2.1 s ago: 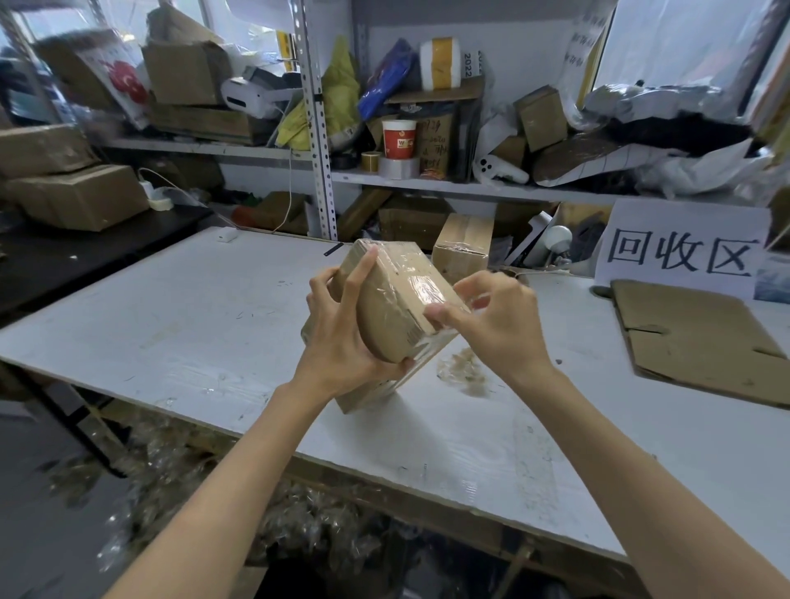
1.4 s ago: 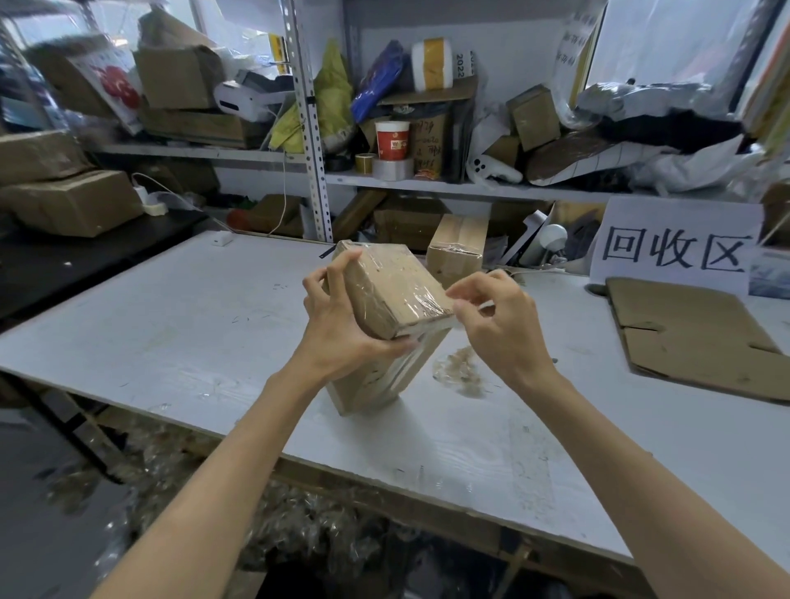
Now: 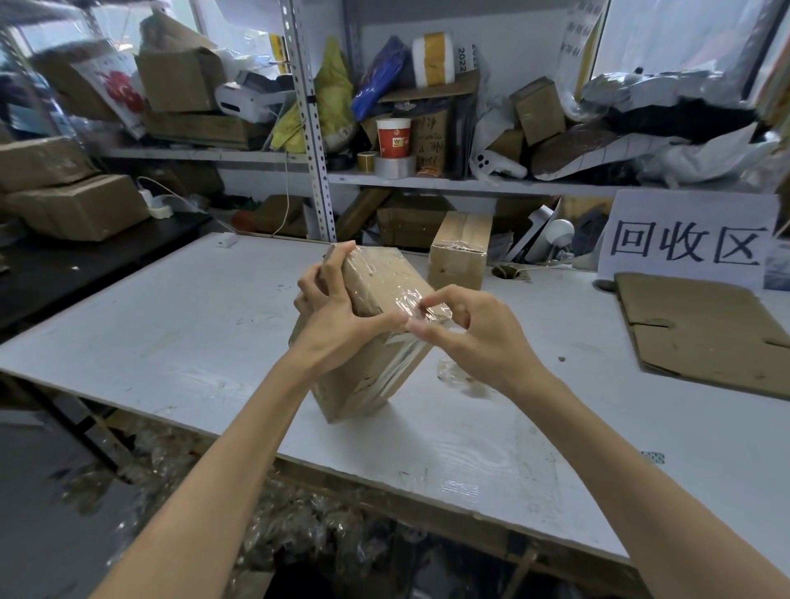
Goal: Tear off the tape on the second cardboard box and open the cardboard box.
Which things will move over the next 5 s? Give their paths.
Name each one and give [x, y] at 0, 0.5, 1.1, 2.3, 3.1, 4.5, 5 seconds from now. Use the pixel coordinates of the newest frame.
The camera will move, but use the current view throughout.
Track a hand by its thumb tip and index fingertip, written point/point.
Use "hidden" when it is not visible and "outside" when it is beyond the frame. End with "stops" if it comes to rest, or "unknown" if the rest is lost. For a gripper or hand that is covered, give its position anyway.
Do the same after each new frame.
strip of clear packing tape: [417, 306] [416, 309] [427, 307] [422, 316] [447, 320] [419, 313] [420, 298]
left hand: [406, 313]/[352, 242] [413, 324]/[374, 247] [441, 333]/[400, 241] [415, 343]/[348, 240] [414, 347]/[363, 241] [427, 332]/[352, 244] [435, 326]/[366, 246]
right hand: [408, 320]/[417, 304] [403, 327]/[423, 326] [434, 326]/[436, 333] [499, 314]/[492, 324] [471, 311]/[462, 303] [445, 321]/[446, 318] [429, 324]/[440, 299]

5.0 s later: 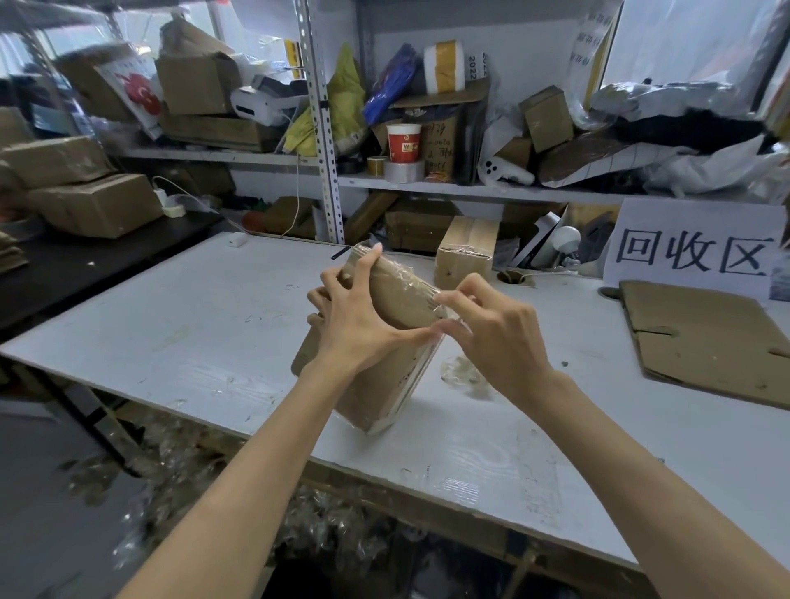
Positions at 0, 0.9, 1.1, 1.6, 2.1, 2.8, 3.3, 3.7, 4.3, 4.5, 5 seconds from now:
small brown cardboard box: [375, 338] [374, 338] [383, 337] [386, 338] [393, 337] [392, 337] [390, 335] [390, 335] [413, 318] [427, 315] [416, 320]
strip of clear packing tape: [426, 299] [431, 295] [435, 298] [438, 298] [447, 292] [453, 287] [439, 287] [448, 280] [439, 289] [445, 292] [457, 301]
left hand: [441, 326]/[375, 247] [435, 335]/[381, 247] [452, 342]/[396, 248] [458, 342]/[401, 248] [462, 348]/[412, 249] [461, 346]/[411, 250] [463, 347]/[424, 252] [461, 345]/[416, 246] [429, 324]/[383, 259] [424, 341]/[388, 268] [426, 338]/[388, 251]
right hand: [434, 324]/[446, 300] [433, 309]/[445, 284] [445, 305]/[452, 305] [452, 310]/[460, 306] [474, 297]/[469, 309] [471, 293]/[473, 310] [440, 298]/[461, 303] [464, 276]/[463, 286] [467, 267]/[462, 276] [453, 284]/[460, 289] [458, 303]/[459, 306]

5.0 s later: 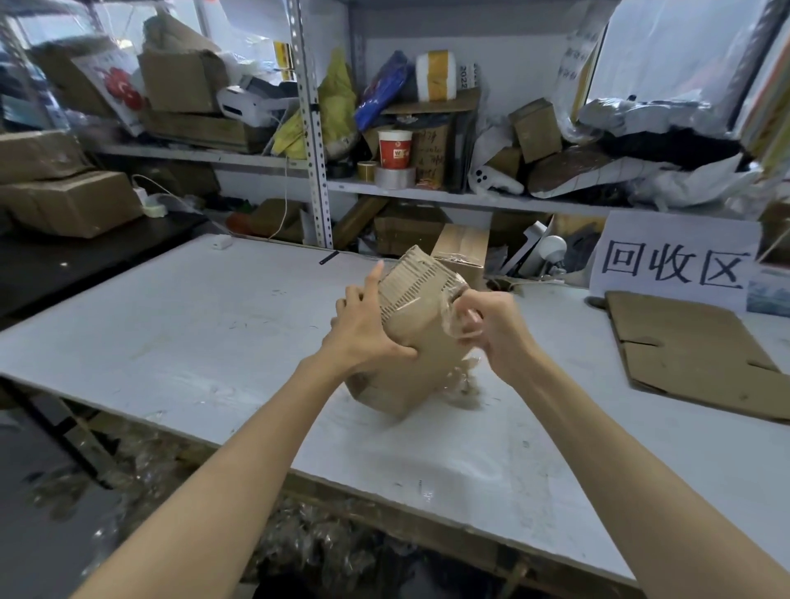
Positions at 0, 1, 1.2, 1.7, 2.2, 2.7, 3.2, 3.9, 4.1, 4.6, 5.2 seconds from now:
small brown cardboard box: [410, 331] [389, 369] [387, 367] [394, 366] [405, 369] [397, 346] [388, 377] [376, 355] [368, 353] [359, 340] [369, 335]
strip of clear packing tape: [452, 314] [420, 362] [441, 344] [442, 374] [469, 380] [469, 368] [453, 370] [414, 378] [411, 376] [407, 366] [411, 355]
left hand: [419, 350]/[381, 260] [415, 308]/[399, 298] [403, 302]/[389, 298] [430, 351]/[400, 297] [421, 378]/[379, 257] [415, 359]/[366, 239] [401, 372]/[356, 287] [385, 329]/[300, 274] [378, 343]/[303, 291] [370, 298]/[296, 295] [384, 338]/[318, 296]
right hand: [453, 315]/[454, 318] [440, 306]/[432, 301] [465, 304]/[451, 305] [431, 321]/[443, 313] [472, 341]/[465, 331] [485, 324]/[488, 291] [451, 305]/[449, 312] [413, 333]/[416, 328] [405, 341]/[414, 334] [404, 361]/[395, 334] [410, 355]/[417, 325]

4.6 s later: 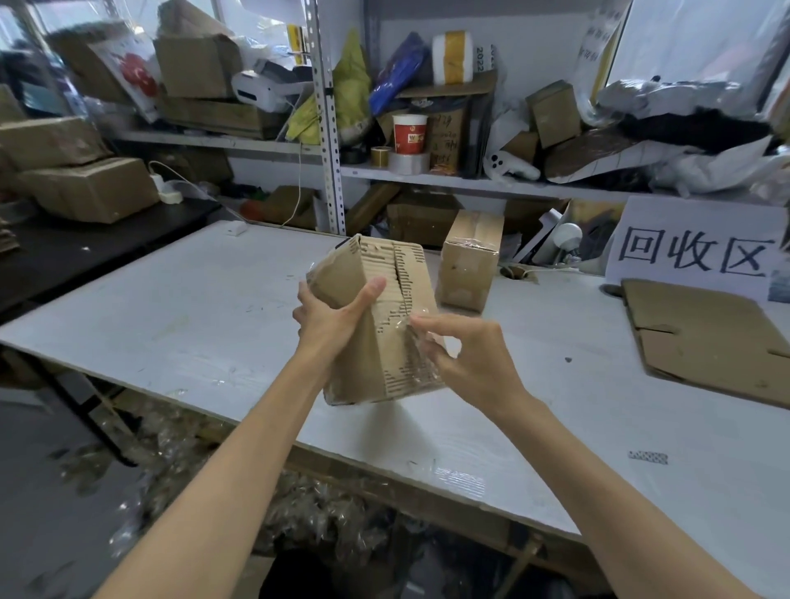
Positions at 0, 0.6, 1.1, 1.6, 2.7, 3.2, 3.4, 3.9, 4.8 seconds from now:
small brown cardboard box: [375, 321] [386, 316] [387, 314] [385, 316] [392, 314] [396, 317] [393, 313] [394, 313] [388, 307]
strip of clear packing tape: [423, 346] [428, 335] [426, 339] [425, 331] [434, 320] [434, 357] [429, 351] [434, 358] [429, 363]
left hand: [388, 278]/[313, 277] [402, 318]/[335, 278] [404, 323]/[337, 280] [398, 324]/[340, 280] [413, 325]/[340, 278] [407, 330]/[348, 292] [405, 321]/[343, 295] [404, 322]/[343, 298] [405, 310]/[337, 300]
right hand: [421, 341]/[412, 315] [427, 335]/[435, 305] [425, 323]/[430, 320] [426, 337]/[436, 325] [435, 322]/[438, 314] [445, 340]/[435, 350] [425, 339]/[421, 343] [432, 352]/[433, 333] [431, 354]/[435, 328]

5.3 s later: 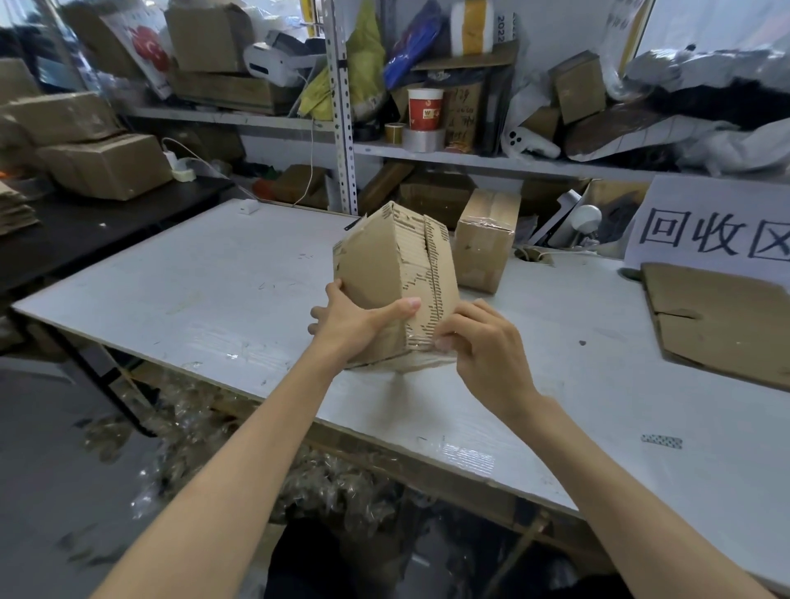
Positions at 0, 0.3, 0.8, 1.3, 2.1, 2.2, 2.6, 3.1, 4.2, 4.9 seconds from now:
small brown cardboard box: [395, 287] [404, 286] [406, 286] [399, 286] [414, 287] [410, 286] [426, 290] [408, 286] [376, 294] [364, 302]
strip of clear packing tape: [437, 345] [450, 339] [453, 343] [447, 335] [454, 334] [451, 329] [461, 334] [469, 324] [423, 341] [459, 347]
left hand: [418, 303]/[344, 277] [432, 300]/[352, 274] [442, 299]/[353, 276] [444, 290]/[341, 275] [419, 303]/[357, 291] [417, 302]/[354, 292] [428, 310]/[373, 296] [410, 302]/[357, 296] [403, 291]/[334, 276] [383, 307]/[339, 297]
right hand: [446, 335]/[441, 341] [442, 332]/[448, 301] [431, 349]/[446, 344] [440, 335]/[459, 307] [463, 320]/[473, 322] [458, 323]/[468, 319] [481, 333]/[474, 333] [457, 324]/[483, 321] [421, 329]/[434, 314] [466, 330]/[453, 326]

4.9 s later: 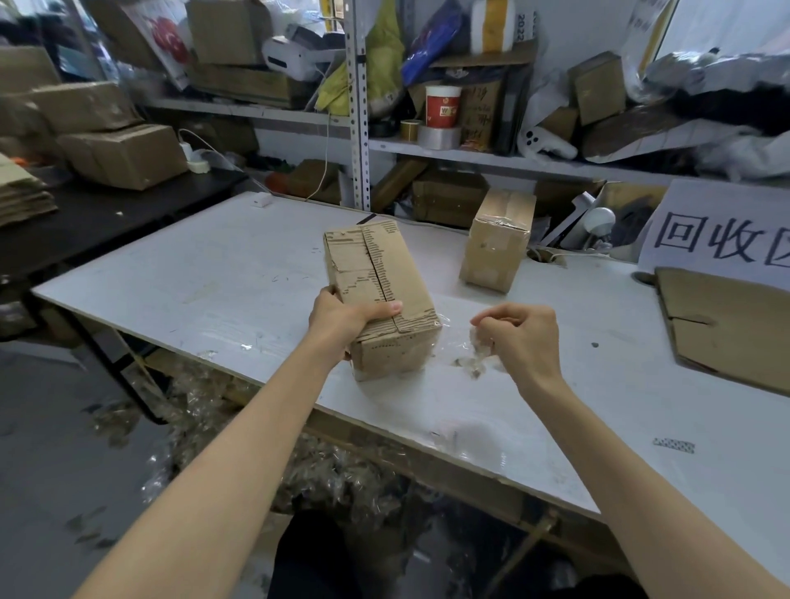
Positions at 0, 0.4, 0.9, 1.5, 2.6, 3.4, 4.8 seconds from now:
small brown cardboard box: [380, 296] [383, 296] [371, 300] [392, 307] [419, 287] [405, 290] [416, 285]
strip of clear packing tape: [475, 343] [440, 347] [465, 360] [455, 330] [487, 295] [503, 305] [485, 313]
left hand: [400, 302]/[355, 291] [408, 309]/[347, 289] [384, 296]/[310, 282] [376, 290]/[358, 264] [419, 355]/[394, 214] [421, 309]/[372, 199] [428, 331]/[378, 211]
right hand: [483, 328]/[470, 323] [430, 331]/[443, 335] [473, 350]/[485, 346] [462, 311]/[458, 306] [481, 295]/[480, 284] [511, 293]/[511, 294] [491, 301]/[477, 286]

